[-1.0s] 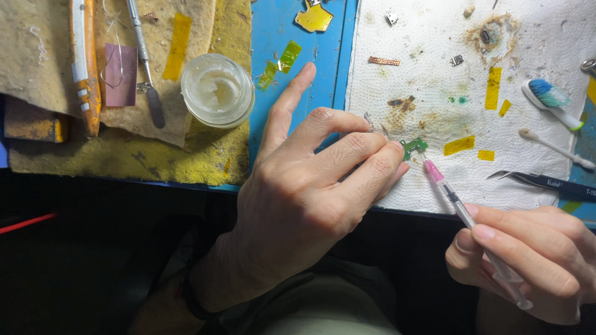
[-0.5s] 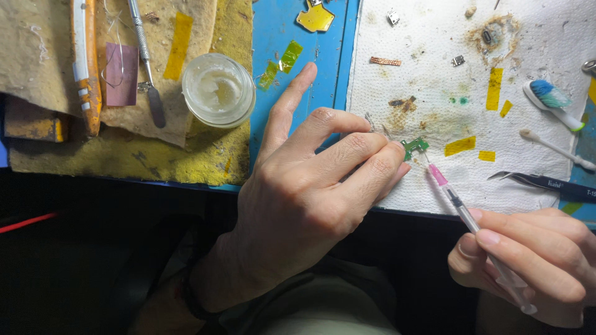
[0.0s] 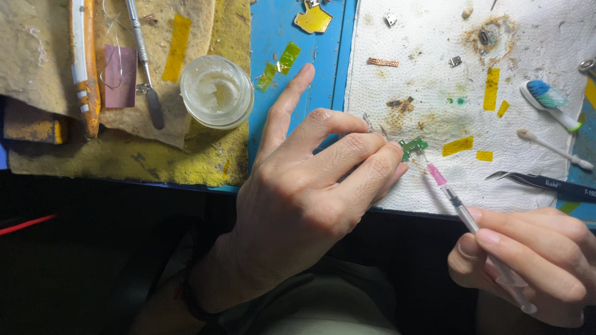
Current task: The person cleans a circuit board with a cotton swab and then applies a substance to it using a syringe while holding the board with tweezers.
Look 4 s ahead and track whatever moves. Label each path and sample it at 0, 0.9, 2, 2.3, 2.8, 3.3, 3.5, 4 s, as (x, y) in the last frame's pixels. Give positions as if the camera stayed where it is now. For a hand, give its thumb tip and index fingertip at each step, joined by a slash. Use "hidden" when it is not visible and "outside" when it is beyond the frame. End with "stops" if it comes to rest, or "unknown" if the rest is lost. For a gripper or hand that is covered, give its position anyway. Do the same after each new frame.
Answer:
syringe with pink needle hub: (479, 233) (482, 236) outside outside outside outside stops
small green circuit board: (413, 147) (414, 147) (470, 113) (467, 116) (474, 132) (466, 129) (466, 128) (479, 130)
black curved tweezers: (552, 184) (552, 184) (552, 184) (552, 184) (552, 184) (586, 168) (592, 166) (595, 169)
left hand: (408, 148)/(388, 156) (411, 150)/(392, 154) (467, 121)/(447, 104) (449, 131)/(451, 103) (456, 147)/(460, 117) (450, 146)/(458, 112) (451, 146)/(458, 109) (459, 145)/(467, 113)
right hand: (470, 234)/(494, 247) (471, 237)/(501, 250) outside outside outside (584, 159)/outside outside outside

